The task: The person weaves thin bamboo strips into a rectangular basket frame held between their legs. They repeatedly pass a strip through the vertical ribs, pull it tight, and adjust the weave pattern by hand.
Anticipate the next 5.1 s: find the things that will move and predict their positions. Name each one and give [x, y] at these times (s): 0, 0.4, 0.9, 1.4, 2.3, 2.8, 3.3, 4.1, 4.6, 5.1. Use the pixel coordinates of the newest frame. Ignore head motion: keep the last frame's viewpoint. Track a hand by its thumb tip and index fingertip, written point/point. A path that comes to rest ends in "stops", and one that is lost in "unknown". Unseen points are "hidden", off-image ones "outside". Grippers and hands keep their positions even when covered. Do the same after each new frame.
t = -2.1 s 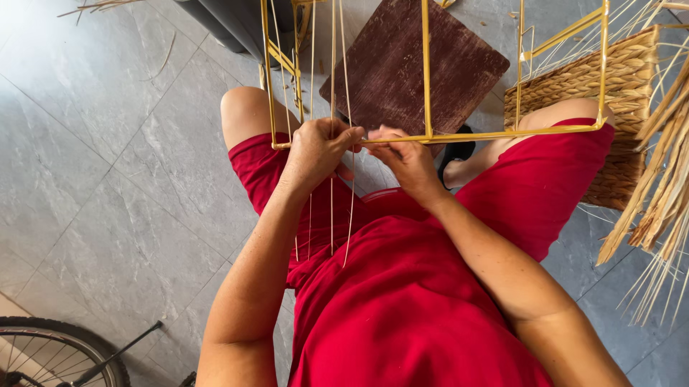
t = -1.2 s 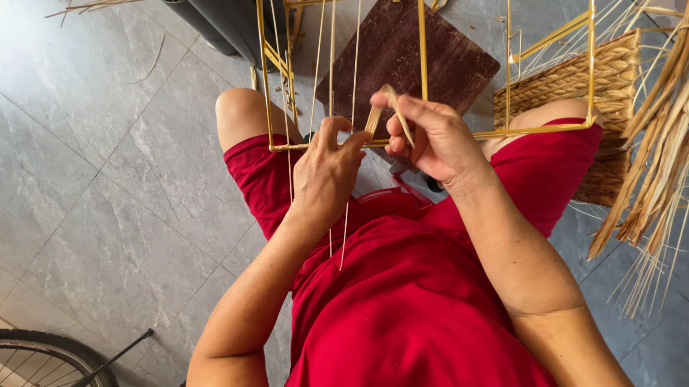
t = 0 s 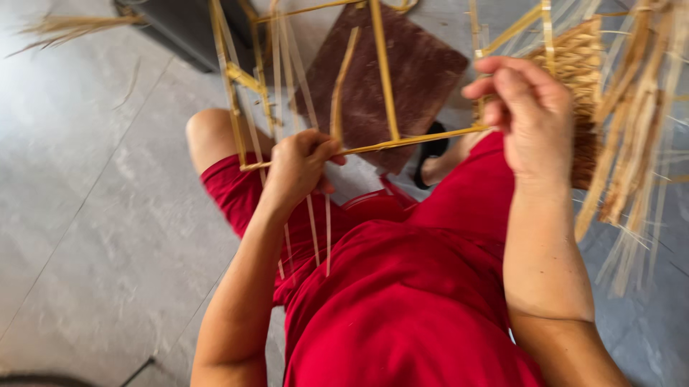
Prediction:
yellow rectangular basket frame: [383, 67] [363, 27] [360, 24] [361, 26] [361, 25] [379, 66] [386, 74] [389, 75] [385, 68] [385, 68]
short flat tan fiber strip: [339, 86] [333, 96] [328, 93] [327, 91] [321, 81] [333, 77] [334, 78] [335, 83] [330, 84] [348, 141]
thin pale bamboo strip: hidden hidden hidden [688, 118] [647, 114] [494, 104] [379, 97] [346, 136] [342, 129] [339, 123]
left hand: [334, 142]/[337, 148] [323, 140]/[326, 150] [319, 140]/[323, 150] [319, 139]/[322, 148] [318, 135]/[321, 139] [333, 135]/[333, 137] [337, 134]/[338, 137] [336, 134]/[331, 129] [335, 133]/[335, 126] [335, 133]/[344, 136]
right hand: [503, 71]/[487, 68] [683, 115]/outside [666, 137]/[667, 139] outside outside unknown

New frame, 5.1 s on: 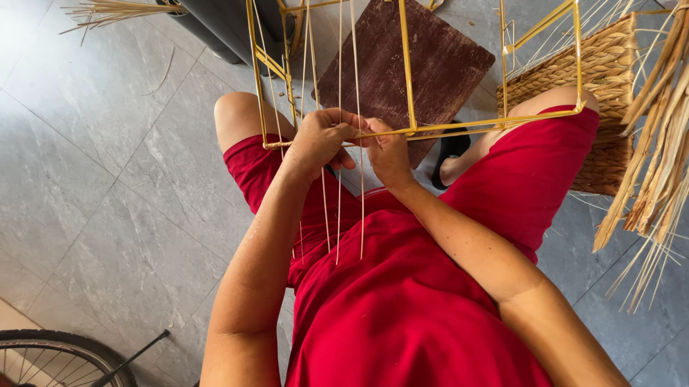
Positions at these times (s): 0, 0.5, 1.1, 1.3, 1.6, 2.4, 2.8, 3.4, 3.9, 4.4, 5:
yellow rectangular basket frame: [407, 60] [409, 59] [408, 58] [409, 58] [409, 58] [412, 58] [409, 60] [411, 73] [409, 69] [386, 28] [387, 19]
short flat tan fiber strip: [366, 131] [375, 147] [375, 113] [376, 142] [396, 124] [393, 149] [387, 112] [386, 100] [379, 99] [360, 98] [359, 97]
thin pale bamboo strip: [358, 113] [354, 116] [355, 113] [354, 113] [353, 111] [358, 110] [359, 114] [358, 117] [357, 118] [333, 115] [333, 107]
left hand: [354, 123]/[362, 126] [364, 138]/[360, 128] [364, 122]/[358, 138] [364, 123]/[362, 136] [372, 133]/[368, 135] [360, 125]/[365, 122] [357, 133]/[355, 102] [378, 121]/[377, 130] [374, 122]/[373, 131] [357, 123]/[355, 131] [353, 121]/[353, 131]
right hand: [362, 129]/[358, 123] [386, 147]/[382, 161] [374, 148]/[376, 117] [384, 148]/[380, 147] [418, 125]/[394, 128] [403, 153]/[398, 163] [404, 108]/[389, 116] [381, 176]/[375, 187] [366, 195]/[366, 212] [499, 138]/[489, 131] [678, 153]/[683, 156]

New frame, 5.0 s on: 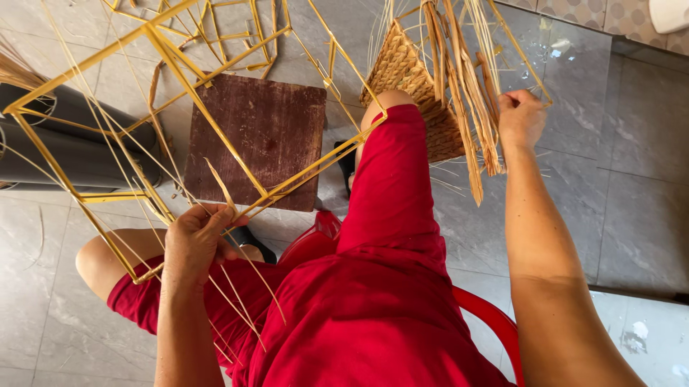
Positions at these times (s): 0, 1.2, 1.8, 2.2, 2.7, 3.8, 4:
yellow rectangular basket frame: [205, 110] [223, 110] [233, 94] [242, 118] [241, 134] [245, 140] [246, 141]
short flat tan fiber strip: [220, 183] [241, 168] [254, 155] [243, 155] [233, 169] [235, 177] [234, 177]
thin pale bamboo strip: [199, 204] hidden [244, 177] [237, 179] [225, 192] [227, 198] [229, 199]
thin pale bamboo strip: [495, 75] hidden hidden [297, 86] [275, 128] [250, 202] [251, 200]
left hand: [225, 207]/[232, 213] [252, 186]/[259, 193] [262, 175]/[271, 181] [257, 183]/[259, 183] [246, 195]/[248, 197] [244, 197]/[234, 194] [243, 199]/[236, 194]

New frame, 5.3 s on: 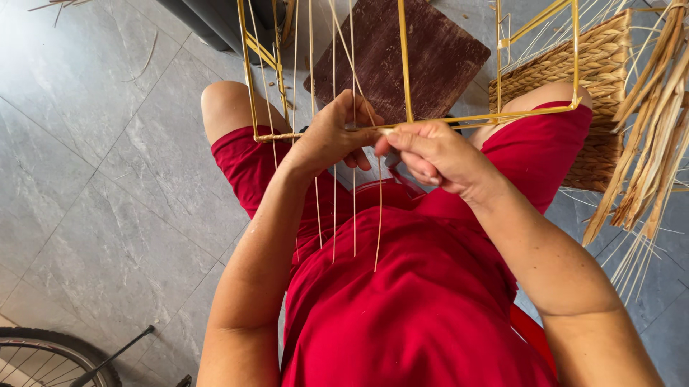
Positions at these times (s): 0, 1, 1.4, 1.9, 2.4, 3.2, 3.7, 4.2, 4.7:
yellow rectangular basket frame: [405, 54] [406, 51] [407, 54] [406, 52] [404, 54] [394, 33] [390, 9] stops
short flat tan fiber strip: [385, 131] [396, 136] [406, 125] [395, 111] [391, 105] [390, 119] [369, 105] stops
thin pale bamboo strip: [354, 108] [359, 103] [357, 111] [355, 103] [354, 101] [345, 107] [335, 101] stops
thin pale bamboo strip: [368, 110] [375, 109] [376, 110] [375, 108] [371, 108] [361, 100] [348, 99] stops
thin pale bamboo strip: hidden hidden hidden hidden hidden hidden [677, 146] [665, 146] outside
left hand: [381, 122]/[368, 119] [366, 111]/[373, 102] [347, 174]/[353, 161] [371, 119]/[369, 90] [386, 118]/[379, 116] [376, 125]/[376, 124] [366, 118]/[364, 124] stops
right hand: [397, 131]/[383, 149] [411, 143]/[408, 148] [428, 121]/[419, 134] [412, 103]/[400, 108] [418, 122]/[404, 127] [411, 120]/[399, 124] outside [675, 136]/[678, 140] outside

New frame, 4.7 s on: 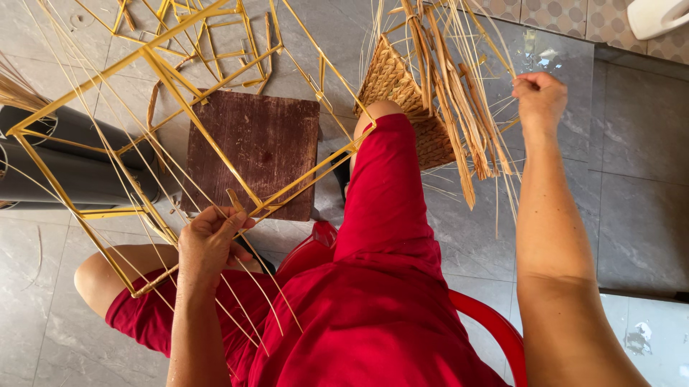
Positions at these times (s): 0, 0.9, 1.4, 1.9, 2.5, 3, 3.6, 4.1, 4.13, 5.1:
yellow rectangular basket frame: [201, 127] [201, 121] [226, 145] [233, 150] [239, 156] [237, 156] [233, 152] [230, 152] [231, 151] [201, 125]
short flat tan fiber strip: [235, 200] [235, 201] [248, 193] [247, 193] [250, 194] [245, 196] [261, 208] [274, 210] [276, 211] [241, 206]
thin pale bamboo strip: [199, 215] [209, 218] [215, 220] [213, 214] [217, 218] [217, 217] [214, 215] [209, 215] [210, 215] hidden
thin pale bamboo strip: [215, 207] [222, 206] [233, 197] [236, 200] [239, 203] [236, 205] [235, 202] [231, 199] [232, 198] hidden
thin pale bamboo strip: [510, 67] [602, 64] hidden hidden [256, 200] [253, 200] [251, 191] [240, 193] [241, 193] hidden
left hand: [238, 213]/[242, 216] [241, 211]/[243, 213] [252, 203]/[254, 204] [252, 203]/[251, 203] [252, 203]/[250, 202] [248, 205]/[242, 204] [247, 206]/[261, 199] [247, 199]/[253, 206] [247, 200]/[252, 205] [244, 210]/[245, 211]
right hand: [516, 78]/[516, 75] [677, 2]/outside unknown

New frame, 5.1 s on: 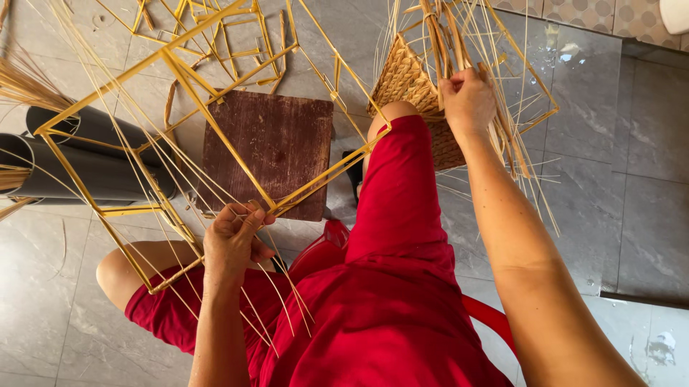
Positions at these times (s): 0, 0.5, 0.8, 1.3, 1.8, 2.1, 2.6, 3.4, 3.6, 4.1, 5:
yellow rectangular basket frame: [215, 127] [216, 127] [216, 127] [217, 129] [216, 130] [217, 129] [218, 130] [217, 130] [217, 130] [216, 129] [247, 154]
short flat tan fiber strip: [254, 206] [252, 207] [252, 206] [252, 206] [253, 207] [253, 207] [253, 206] [252, 206] [252, 207] [254, 205] [290, 221]
long flat tan fiber strip: hidden hidden hidden hidden hidden hidden [482, 99] [478, 93] [502, 95] [606, 85] [400, 148]
left hand: [257, 210]/[258, 211] [255, 211]/[256, 213] [255, 210]/[256, 212] [256, 211]/[257, 213] [256, 211]/[258, 214] [257, 211]/[258, 213] [256, 211]/[256, 213] [255, 211]/[256, 213] [256, 211]/[257, 213] [257, 210]/[258, 213] [276, 213]/[272, 210]
right hand: [446, 81]/[456, 82] [461, 90]/[467, 91] [461, 102]/[464, 95] [460, 84]/[465, 85] [453, 80]/[461, 83] [444, 84]/[451, 86] [479, 91]/[479, 91] [479, 98]/[485, 95] [502, 86]/[503, 86] [639, 33]/[622, 26] [386, 154]/[386, 146]

